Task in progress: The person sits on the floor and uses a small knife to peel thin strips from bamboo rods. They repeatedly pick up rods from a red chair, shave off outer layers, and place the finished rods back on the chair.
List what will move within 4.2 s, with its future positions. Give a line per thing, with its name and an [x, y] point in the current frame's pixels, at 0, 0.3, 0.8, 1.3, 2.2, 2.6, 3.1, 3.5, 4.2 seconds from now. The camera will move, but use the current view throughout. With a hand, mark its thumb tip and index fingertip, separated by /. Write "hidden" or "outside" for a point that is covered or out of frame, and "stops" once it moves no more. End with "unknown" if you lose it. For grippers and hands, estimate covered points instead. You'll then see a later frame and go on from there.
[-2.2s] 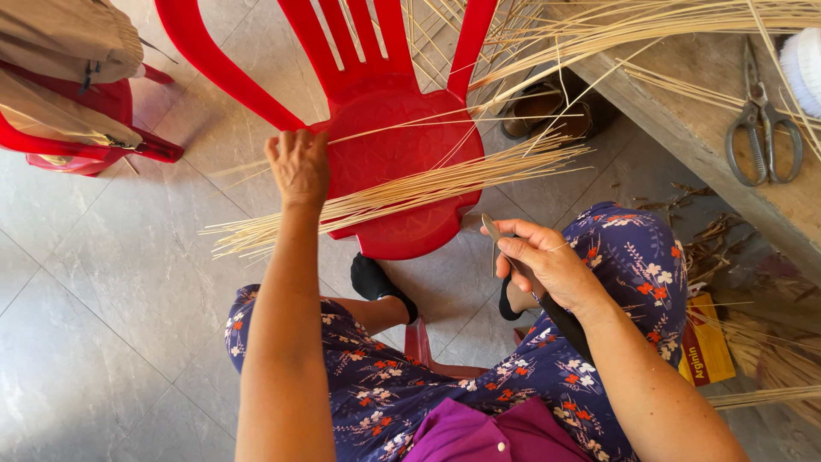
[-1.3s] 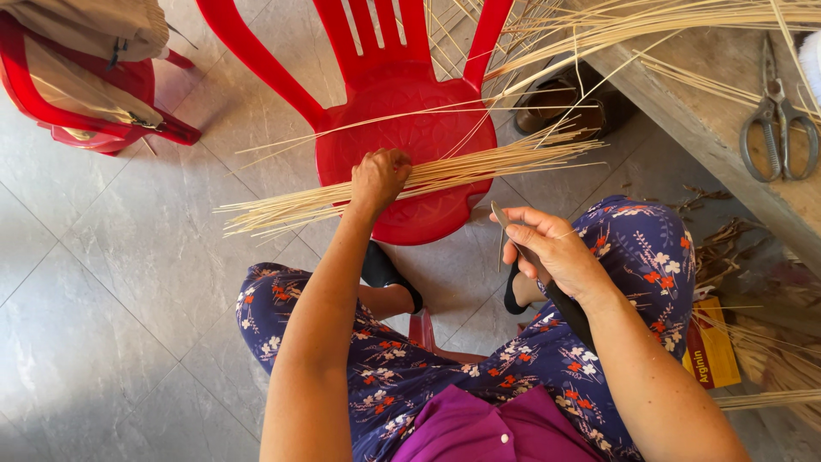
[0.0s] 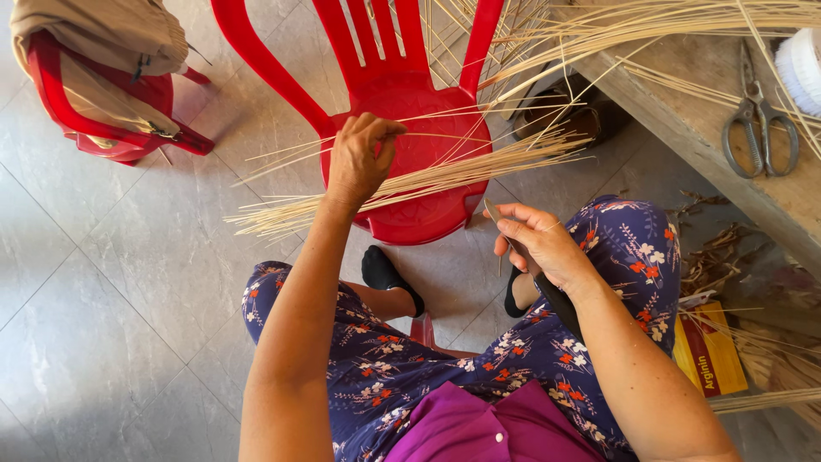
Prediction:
small knife with dark handle: [530, 263] [528, 260] [545, 281] [563, 380] [646, 372] [682, 365] [706, 355] [721, 346] [671, 356]
thin bamboo rod: [398, 133] [400, 120] [407, 273] [496, 349] [540, 350] [536, 356] [518, 361] [513, 363] [493, 358]
left hand: [391, 135]/[400, 130] [355, 138]/[359, 129] [396, 300]/[402, 283] [470, 375]/[474, 359] [469, 391]/[475, 384] [455, 393]/[461, 383] [438, 391]/[443, 383] [433, 390]/[438, 381] [426, 383]/[436, 379]
right hand: [495, 217]/[479, 211] [497, 219]/[483, 211] [523, 240]/[503, 220] [541, 352]/[516, 315] [630, 335]/[606, 308] [675, 327]/[646, 299] [717, 314]/[685, 282] [736, 305]/[706, 272] [675, 320]/[648, 262]

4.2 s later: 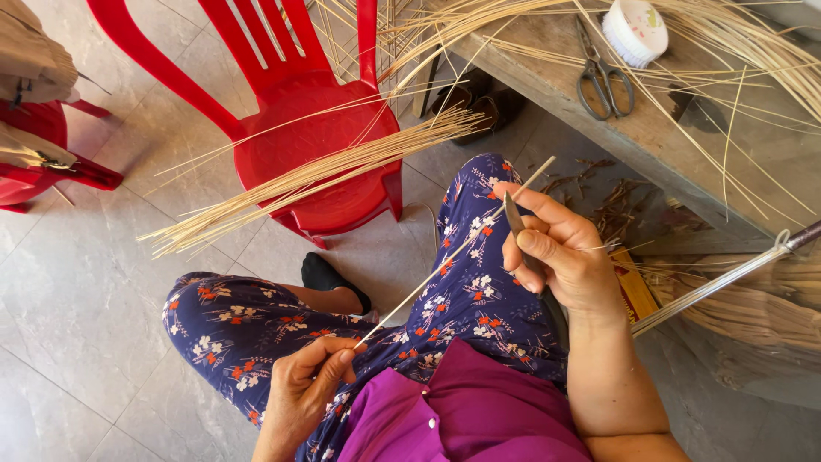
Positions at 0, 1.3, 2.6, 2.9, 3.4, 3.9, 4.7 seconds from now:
small knife with dark handle: [535, 267] [541, 263] [486, 289] [502, 275] [520, 262] [551, 247] [464, 299]
thin bamboo rod: [398, 308] [389, 322] [396, 311] [394, 314] [393, 317] [385, 322] [420, 265]
left hand: [348, 352]/[359, 348] [356, 349]/[364, 337] [381, 329]/[389, 320] [380, 330]/[390, 321] [375, 334]/[383, 325] [373, 333]/[382, 324] [381, 304]/[388, 299]
right hand: [529, 233]/[506, 193] [534, 224]/[518, 202] [467, 262]/[449, 244] [484, 248]/[468, 231] [508, 231]/[492, 213] [545, 205]/[530, 188] [443, 277]/[423, 248]

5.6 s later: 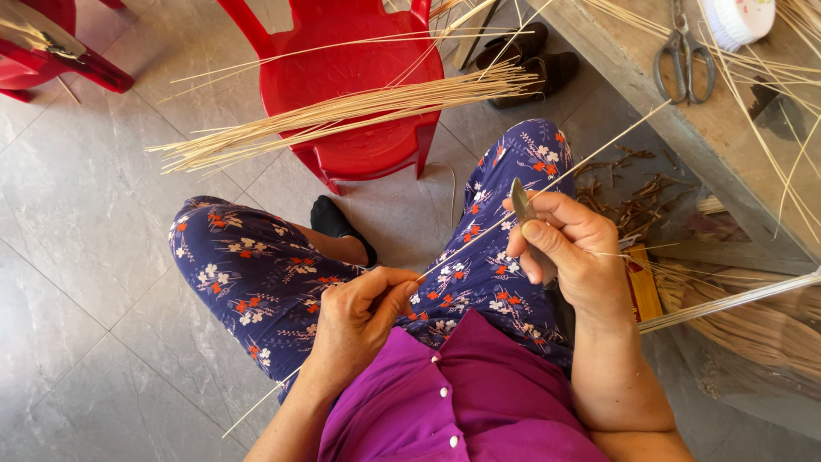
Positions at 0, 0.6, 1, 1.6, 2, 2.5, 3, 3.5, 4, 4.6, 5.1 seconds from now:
small knife with dark handle: [541, 257] [586, 240] [511, 264] [497, 274] [525, 261] [557, 247] [500, 264] [480, 253] [524, 231] [490, 266] [482, 295]
thin bamboo rod: [446, 259] [437, 245] [468, 229] [474, 228] [488, 227] [494, 208] [464, 222] [442, 242] [451, 241] [456, 236] [500, 204]
left hand: [413, 285]/[416, 281] [404, 275]/[410, 270] [414, 268]/[422, 261] [417, 275]/[422, 268] [412, 283]/[419, 276] [409, 273]/[416, 267] [410, 262]/[411, 257] [426, 266]/[426, 258] [419, 274]/[420, 269] [436, 260]/[438, 248] [418, 269]/[420, 265]
right hand: [530, 224]/[514, 205] [588, 199]/[584, 150] [490, 240]/[475, 211] [482, 247]/[466, 229] [512, 230]/[496, 214] [547, 221]/[540, 169] [480, 239]/[464, 210] [462, 237]/[448, 216] [510, 210]/[495, 194] [479, 245]/[461, 214] [460, 268]/[443, 242]

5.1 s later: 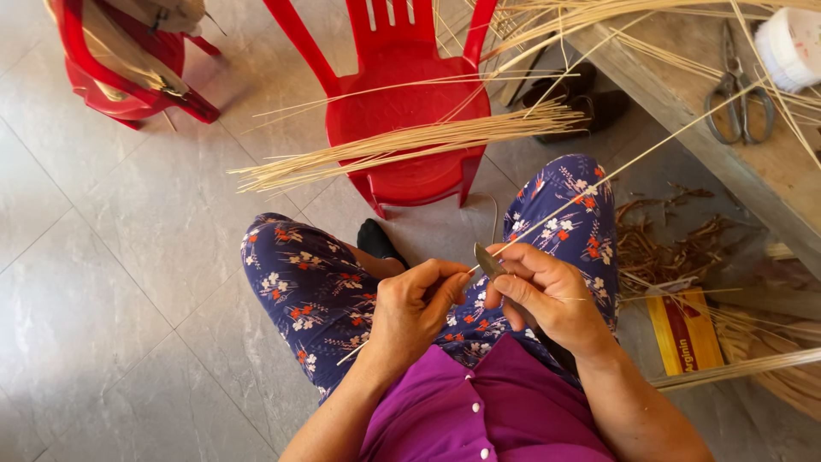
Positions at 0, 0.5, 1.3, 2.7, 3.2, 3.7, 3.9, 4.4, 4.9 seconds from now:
small knife with dark handle: [523, 308] [542, 292] [607, 280] [589, 278] [562, 286] [536, 302] [539, 298] [598, 274] [556, 290]
thin bamboo rod: [545, 221] [548, 223] [546, 224] [565, 229] [553, 233] stops
right hand: [503, 280]/[487, 255] [529, 265]/[515, 241] [600, 248]/[591, 203] [578, 242]/[563, 216] [547, 262]/[532, 234] [517, 277]/[501, 254] [527, 271]/[510, 251] [587, 245]/[574, 207] [542, 265]/[526, 235]

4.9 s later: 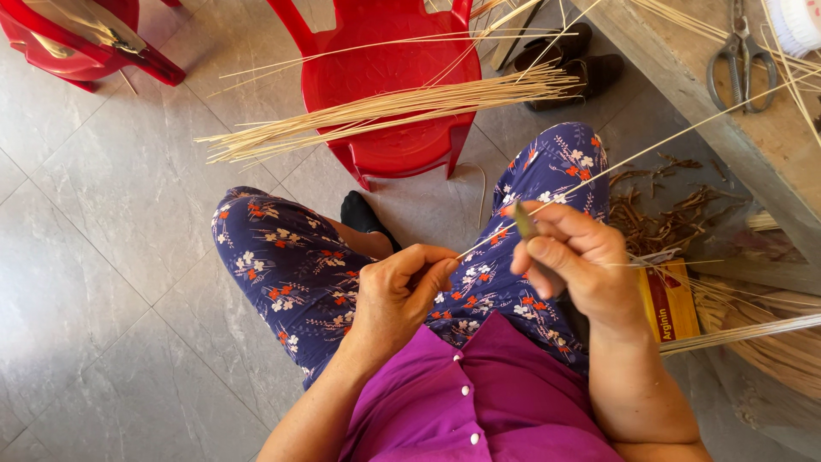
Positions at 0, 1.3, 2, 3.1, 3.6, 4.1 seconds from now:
small knife with dark handle: [549, 269] [541, 279] [542, 270] [529, 289] [524, 289] [546, 268]
thin bamboo rod: [545, 204] [535, 193] [534, 204] [513, 200] [517, 206] [522, 211]
left hand: [452, 261]/[455, 258] [456, 261]/[465, 262] [453, 267]/[460, 270] [453, 261]/[460, 263] [451, 267]/[456, 267] [425, 278]/[429, 277]
right hand: [535, 244]/[518, 212] [526, 251]/[509, 209] [530, 240]/[514, 211] [513, 259]/[506, 228] [503, 260]/[489, 224] [533, 236]/[522, 206]

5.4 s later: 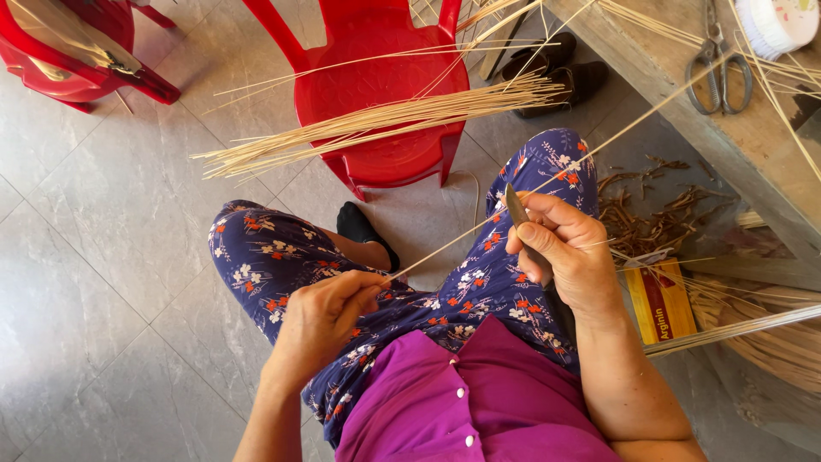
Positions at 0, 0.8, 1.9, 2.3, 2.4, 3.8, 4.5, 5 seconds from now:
small knife with dark handle: [539, 257] [523, 270] [546, 254] [569, 241] [572, 241] [607, 227] [605, 222] [525, 205]
thin bamboo rod: [513, 205] [486, 220] [442, 251] [416, 264] [415, 264] [410, 274] [382, 225] [435, 167]
left hand: [374, 288]/[381, 278] [421, 271]/[425, 260] [414, 267]/[419, 260] [396, 275]/[403, 269] [394, 276]/[401, 270] [397, 281]/[403, 276] [371, 236]/[377, 226] [412, 181]/[412, 174]
right hand: [524, 228]/[513, 200] [507, 236]/[494, 209] [533, 221]/[524, 194] [562, 204]/[554, 178] [566, 201]/[559, 176] [611, 182]/[606, 163] [617, 170]/[610, 149] [512, 162]/[496, 136]

